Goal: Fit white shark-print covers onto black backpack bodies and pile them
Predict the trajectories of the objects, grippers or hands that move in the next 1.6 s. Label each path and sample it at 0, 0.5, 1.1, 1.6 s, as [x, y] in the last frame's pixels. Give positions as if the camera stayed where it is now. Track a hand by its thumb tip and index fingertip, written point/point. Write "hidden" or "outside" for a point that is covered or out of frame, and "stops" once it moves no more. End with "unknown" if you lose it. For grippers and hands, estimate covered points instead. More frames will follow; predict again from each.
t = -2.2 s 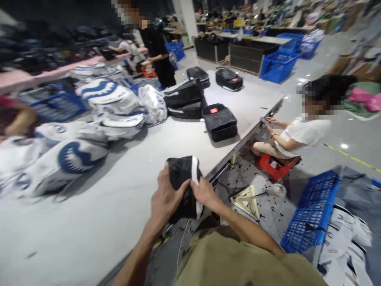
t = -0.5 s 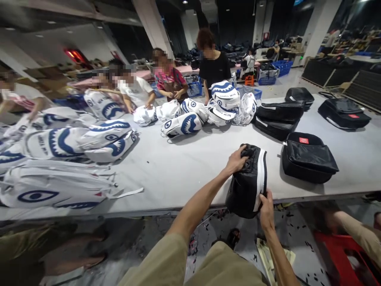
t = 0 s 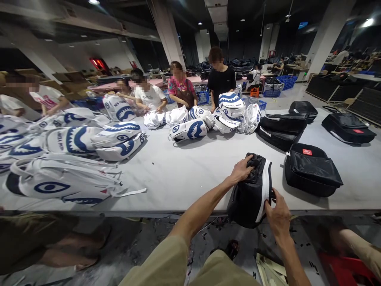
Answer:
backpack with black lining and white shark-print exterior: [251, 191] [258, 200] [263, 198] [265, 218]
left hand: [253, 167]/[252, 155] [245, 181]/[252, 167] [262, 176]/[266, 168] [265, 178]/[268, 165]
right hand: [266, 199]/[269, 190] [283, 210]/[281, 223] [286, 202]/[298, 192] [269, 201]/[257, 191]

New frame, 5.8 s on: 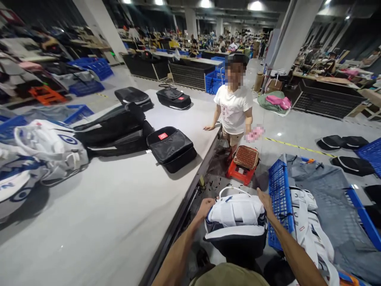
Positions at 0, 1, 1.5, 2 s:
backpack with black lining and white shark-print exterior: [236, 225] [254, 233] [251, 243] [262, 250]
right hand: [256, 185]/[258, 199] [274, 238]/[282, 249] unknown

